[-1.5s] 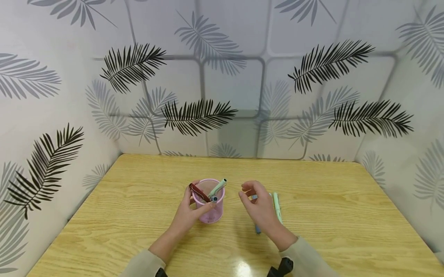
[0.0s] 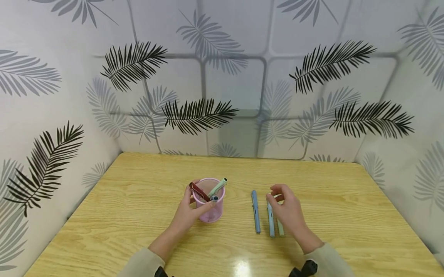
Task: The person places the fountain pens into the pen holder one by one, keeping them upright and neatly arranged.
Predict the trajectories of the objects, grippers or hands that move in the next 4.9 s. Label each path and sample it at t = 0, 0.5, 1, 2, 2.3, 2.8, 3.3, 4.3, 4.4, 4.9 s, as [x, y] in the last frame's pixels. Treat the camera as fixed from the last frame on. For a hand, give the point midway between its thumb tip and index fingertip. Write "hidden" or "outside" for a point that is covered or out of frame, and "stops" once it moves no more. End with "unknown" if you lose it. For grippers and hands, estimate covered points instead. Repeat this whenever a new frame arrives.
pale green fountain pen: [280, 221] [280, 221] [280, 221] [278, 214] [279, 213] [280, 210] [281, 202] [275, 193] [273, 191] [259, 185]
right hand: [266, 188] [271, 190] [275, 195] [276, 201] [276, 201] [276, 196] [277, 188] [272, 182] [271, 181] [258, 178]

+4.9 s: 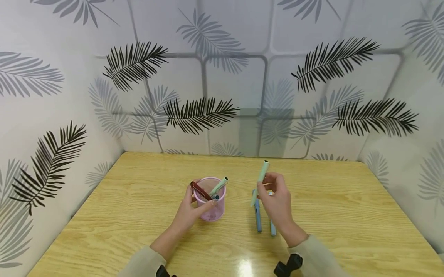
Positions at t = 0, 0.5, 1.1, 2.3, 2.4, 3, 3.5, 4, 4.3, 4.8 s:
pale green fountain pen: [259, 183] [242, 178] [228, 179] [220, 194] stops
right hand: [259, 176] [243, 173] [233, 173] [231, 186] [232, 187] [240, 186] [246, 186] [254, 186] [259, 186] [265, 189]

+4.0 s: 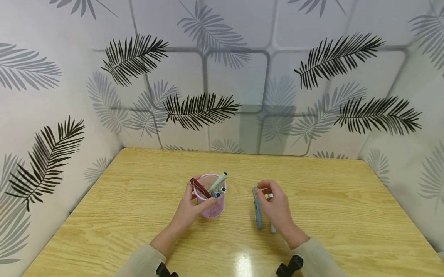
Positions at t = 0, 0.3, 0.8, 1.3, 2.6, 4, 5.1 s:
light blue fountain pen: [273, 227] [273, 227] [273, 227] [273, 227] [273, 211] [274, 198] [257, 181]
right hand: [255, 184] [260, 184] [266, 187] [267, 190] [270, 197] [269, 181] [257, 170]

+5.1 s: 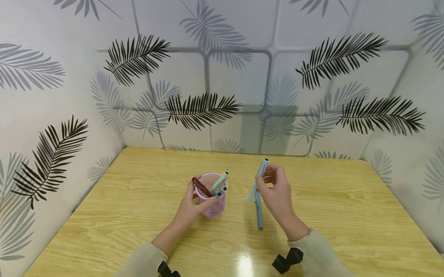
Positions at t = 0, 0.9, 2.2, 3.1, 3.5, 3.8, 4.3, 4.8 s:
light blue fountain pen: [258, 181] [235, 172] [222, 185] stops
right hand: [258, 170] [241, 164] [235, 180] [245, 182] [249, 183] [251, 184] [254, 187] [255, 189]

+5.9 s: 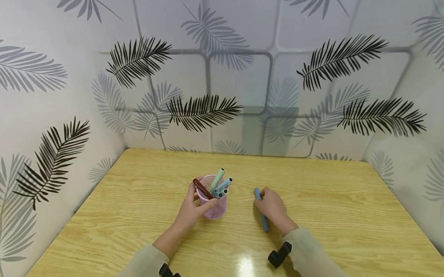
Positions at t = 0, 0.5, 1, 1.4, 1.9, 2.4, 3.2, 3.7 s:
dark blue fountain pen: [262, 210] [263, 210] [260, 204] [255, 198] [248, 189] [240, 179] [226, 186] [224, 189]
right hand: [257, 193] [256, 192] [255, 185] [253, 180] [249, 175] [246, 169] [235, 178] [230, 182]

